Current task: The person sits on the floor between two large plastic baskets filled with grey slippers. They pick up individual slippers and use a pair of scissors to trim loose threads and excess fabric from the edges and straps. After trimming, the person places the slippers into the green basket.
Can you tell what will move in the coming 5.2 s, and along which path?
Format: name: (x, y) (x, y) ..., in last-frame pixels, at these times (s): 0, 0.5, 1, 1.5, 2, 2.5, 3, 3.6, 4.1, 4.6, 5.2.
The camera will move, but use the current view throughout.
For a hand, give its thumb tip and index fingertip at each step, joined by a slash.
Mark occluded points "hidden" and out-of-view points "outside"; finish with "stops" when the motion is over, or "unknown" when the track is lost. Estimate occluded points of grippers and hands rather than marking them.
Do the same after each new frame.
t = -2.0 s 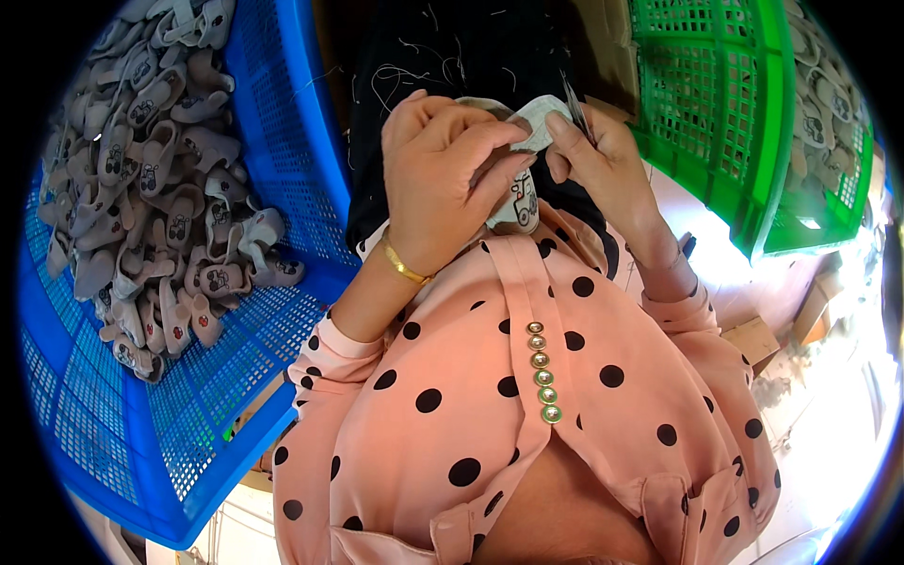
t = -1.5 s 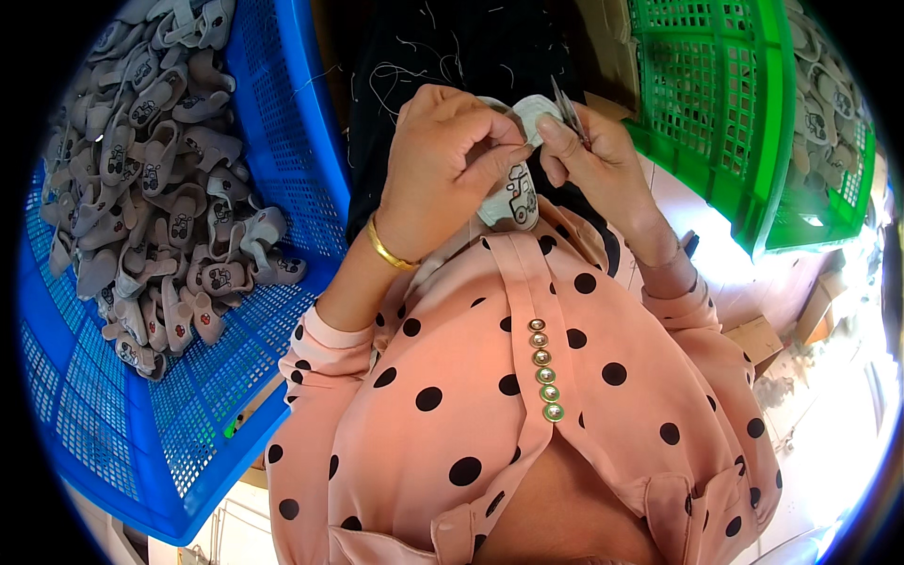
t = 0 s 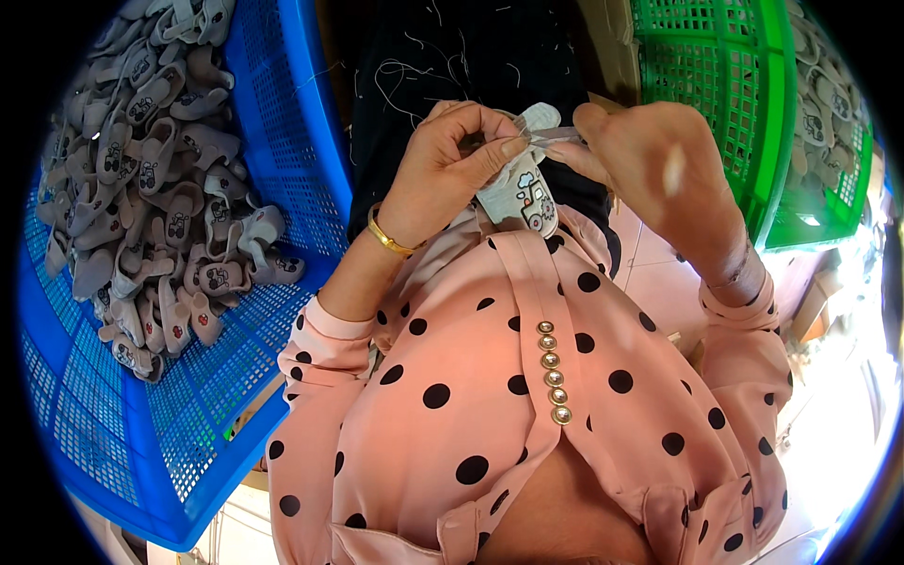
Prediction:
grey child's slipper with tractor patch: (514, 177) (515, 177) (514, 178) (500, 166) (527, 182) (492, 192) (489, 180) (497, 184) (493, 186) (495, 187) (483, 180)
small metal scissors: (561, 136) (557, 136) (553, 143) (572, 102) hidden hidden hidden (543, 127) (533, 144) (532, 119) (516, 138)
left hand: (521, 146)/(514, 150) (517, 141)/(510, 142) (518, 141)/(510, 143) (458, 106)/(457, 81) (505, 153)/(504, 142) (485, 187)/(469, 184) (446, 115)/(455, 121) (482, 140)/(484, 150) (477, 141)/(476, 164) (477, 145)/(484, 157) (461, 121)/(468, 141)
right hand: (565, 154)/(613, 148) (559, 155)/(610, 147) (551, 165)/(599, 153) (543, 115)/(535, 133) (507, 107)/(504, 135) (469, 142)/(468, 165) (492, 117)/(495, 141) (528, 154)/(572, 134) (533, 165)/(581, 150) (535, 153)/(566, 141) (488, 155)/(503, 158)

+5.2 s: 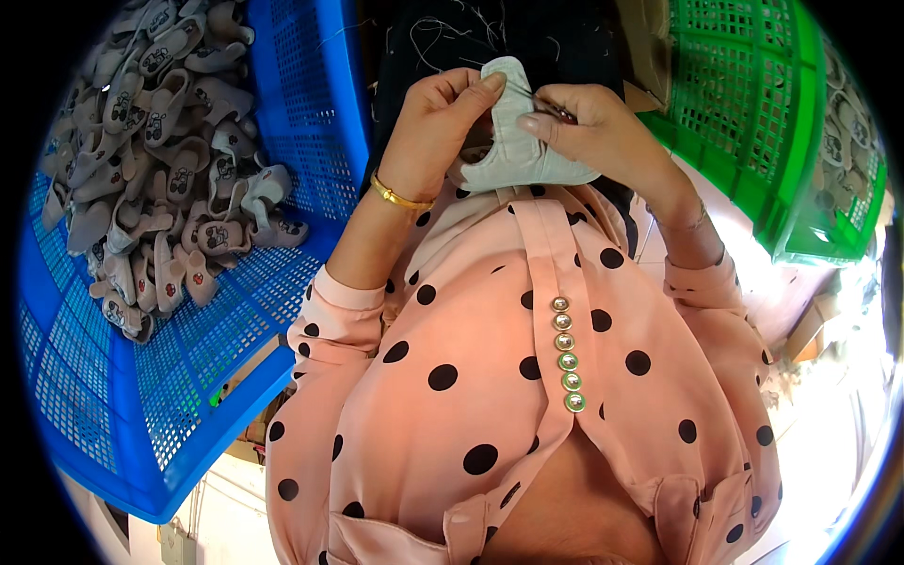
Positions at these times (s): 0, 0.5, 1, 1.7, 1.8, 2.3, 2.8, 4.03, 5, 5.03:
grey child's slipper with tractor patch: (514, 145) (524, 139) (523, 99) (572, 128) (571, 138) (544, 173) (541, 171) (550, 172) (541, 207) (538, 216)
small metal scissors: (551, 107) (554, 67) (613, 76) (680, 107) (679, 79) (607, 80) (596, 109) (603, 104) (571, 158) (574, 159)
left hand: (498, 82)/(503, 104) (513, 132)/(502, 131) (508, 121)/(498, 111) (584, 122)/(572, 75) (579, 128)/(567, 90) (528, 98)/(533, 106) (521, 101)/(527, 112) (529, 122)/(522, 148) (539, 133)/(544, 102) (542, 133)/(548, 104)
right hand: (522, 121)/(535, 128) (525, 80)/(533, 102) (582, 75)/(578, 84) (633, 102)/(599, 72) (620, 82)/(595, 66) (568, 84)/(565, 88) (571, 133)/(636, 118) (576, 131)/(604, 102) (546, 164)/(542, 137) (551, 172)/(543, 146)

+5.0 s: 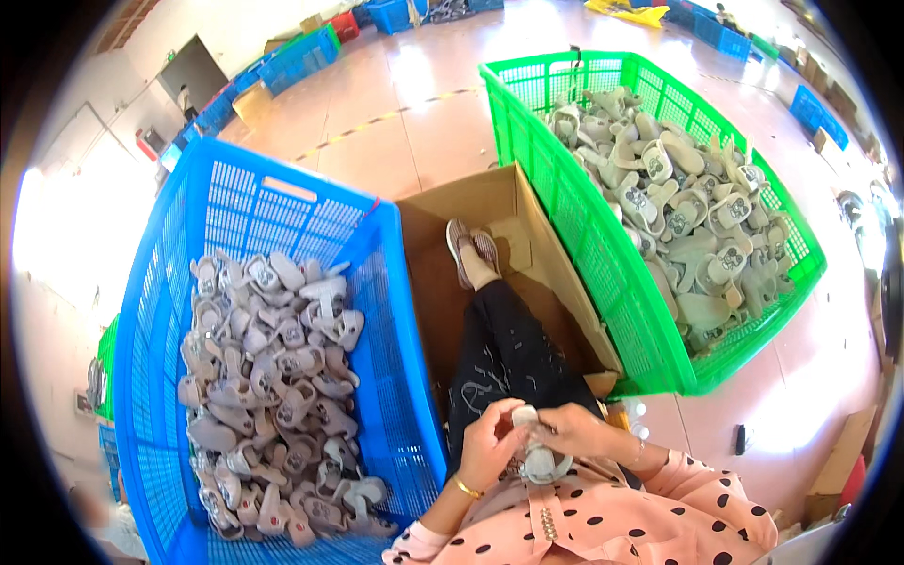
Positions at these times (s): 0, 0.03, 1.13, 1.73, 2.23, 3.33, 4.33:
grey child's slipper with tractor patch: (538, 455) (536, 459) (530, 474) (520, 466) (518, 463) (522, 462) (532, 456)
small metal scissors: (547, 427) (545, 425) (557, 434) (542, 432) (533, 434) (541, 407) (537, 409)
left hand: (524, 419)/(522, 405) (524, 419)/(523, 405) (522, 439)/(527, 447) (512, 433)/(521, 439) (512, 430)/(521, 435) (515, 427)/(525, 435) (516, 439)/(518, 439)
right hand: (533, 433)/(531, 423) (534, 435)/(531, 426) (541, 442)/(555, 432) (537, 448)/(556, 426) (533, 445)/(556, 425) (536, 429)/(552, 421) (524, 424)/(532, 433)

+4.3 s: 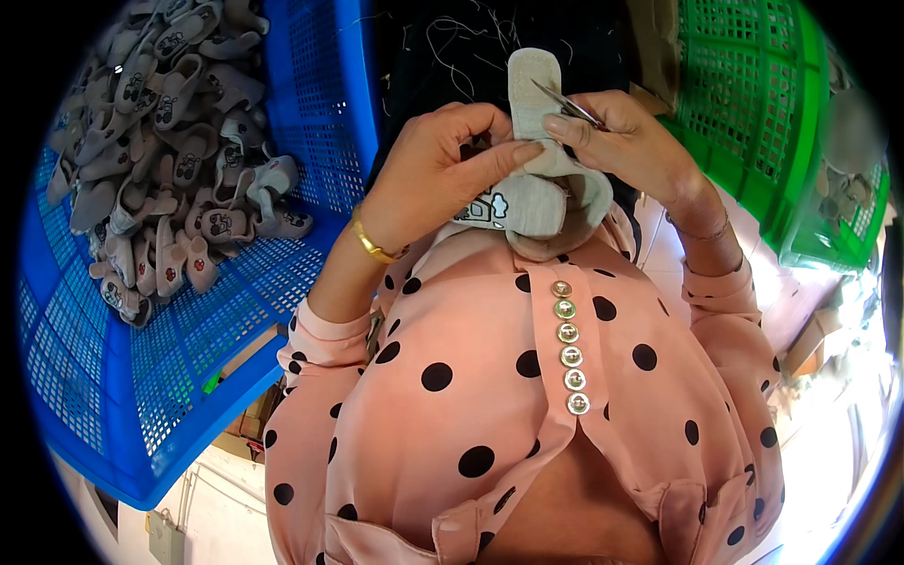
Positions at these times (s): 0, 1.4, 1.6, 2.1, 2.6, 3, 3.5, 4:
grey child's slipper with tractor patch: (537, 191) (529, 135) (534, 129) (529, 126) (518, 133) (512, 139) stops
small metal scissors: (572, 107) (600, 115) (597, 110) (587, 87) (558, 126) (528, 132) (561, 128) (536, 123)
left hand: (518, 148)/(518, 147) (494, 113)/(488, 113) (496, 116)/(493, 102) (510, 104)/(532, 91) (498, 125)/(496, 98) (500, 131)/(500, 115) (504, 133)/(498, 124) (508, 136)/(508, 123)
right hand: (543, 127)/(542, 142) (583, 126)/(589, 84) (579, 123)/(581, 84) (577, 103)/(574, 67) (553, 141)/(550, 103) (544, 134)/(544, 121) (543, 150)/(588, 122) (528, 142)/(579, 134)

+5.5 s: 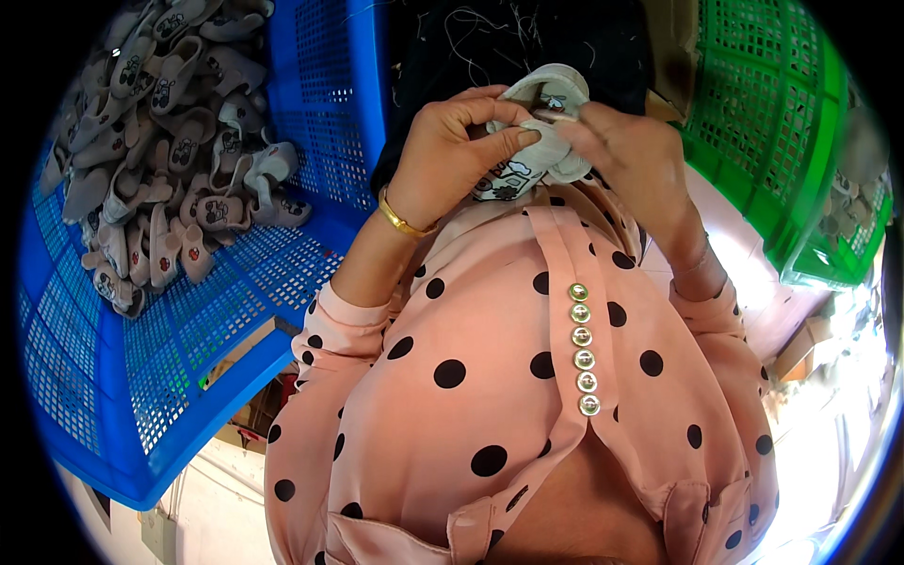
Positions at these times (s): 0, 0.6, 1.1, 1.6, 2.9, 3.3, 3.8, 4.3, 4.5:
grey child's slipper with tractor patch: (534, 144) (543, 93) (572, 94) (541, 184) (530, 190) (534, 184) (548, 193) (548, 189) (536, 184)
small metal scissors: (559, 121) (608, 121) (625, 74) (580, 134) (561, 147) (593, 104) (582, 124) stops
left hand: (533, 140)/(531, 124) (522, 116)/(522, 113) (511, 68)/(513, 49) (528, 144)/(531, 131) (518, 148)/(529, 145) (519, 148)/(530, 144) (537, 149)/(534, 124) (524, 136)/(518, 116) (477, 80)/(461, 78)
right hand: (563, 123)/(589, 134) (577, 122)/(606, 105) (603, 80)/(602, 51) (572, 151)/(558, 124) (556, 166)/(596, 149) (580, 135)/(589, 130) (558, 139)/(572, 144) (555, 140)/(584, 144) (557, 139)/(589, 145)

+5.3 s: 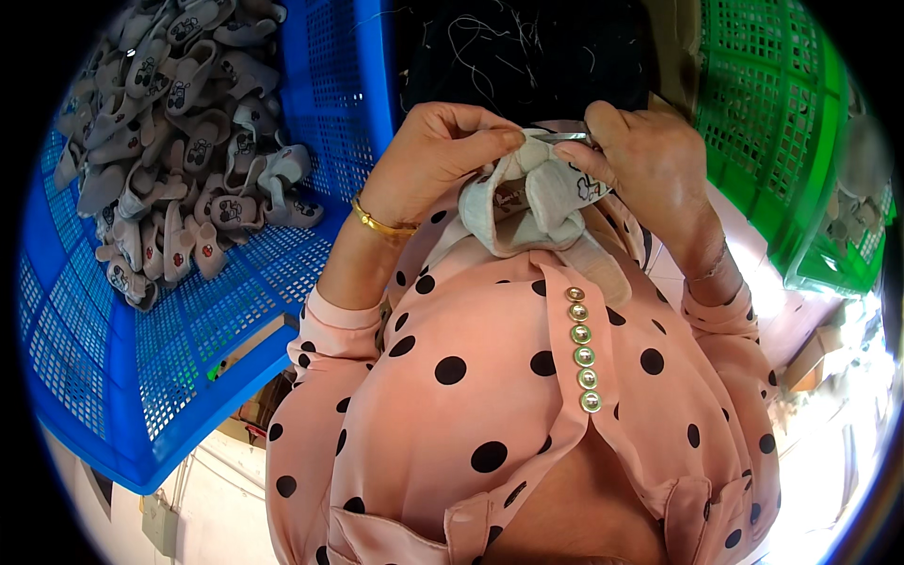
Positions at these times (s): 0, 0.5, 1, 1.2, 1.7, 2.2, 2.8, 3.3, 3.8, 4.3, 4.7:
grey child's slipper with tractor patch: (534, 191) (543, 184) (557, 100) (553, 99) (552, 101) (537, 110) (551, 110) (550, 116) (548, 127) stops
small metal scissors: (571, 138) (590, 107) (586, 115) (583, 111) (617, 117) (597, 123) (596, 131) (591, 134) (584, 108) (575, 108) (598, 107)
left hand: (515, 138)/(526, 137) (524, 145)/(526, 142) (540, 169)/(560, 146) (533, 170)/(550, 141) (527, 167)/(541, 146) (512, 161)/(519, 141) (515, 121)/(541, 100) (517, 128)/(535, 111) (522, 133)/(516, 112) (521, 130)/(514, 108) (529, 129)/(535, 105)
right hand: (559, 152)/(611, 142) (582, 123)/(613, 131) (560, 126)/(553, 147) (554, 126)/(550, 142) (579, 130)/(574, 145) (564, 137)/(560, 143) (563, 138)/(563, 134) (564, 144)/(575, 143) (580, 128)/(620, 111) (572, 124)/(608, 108) (586, 123)/(626, 116)

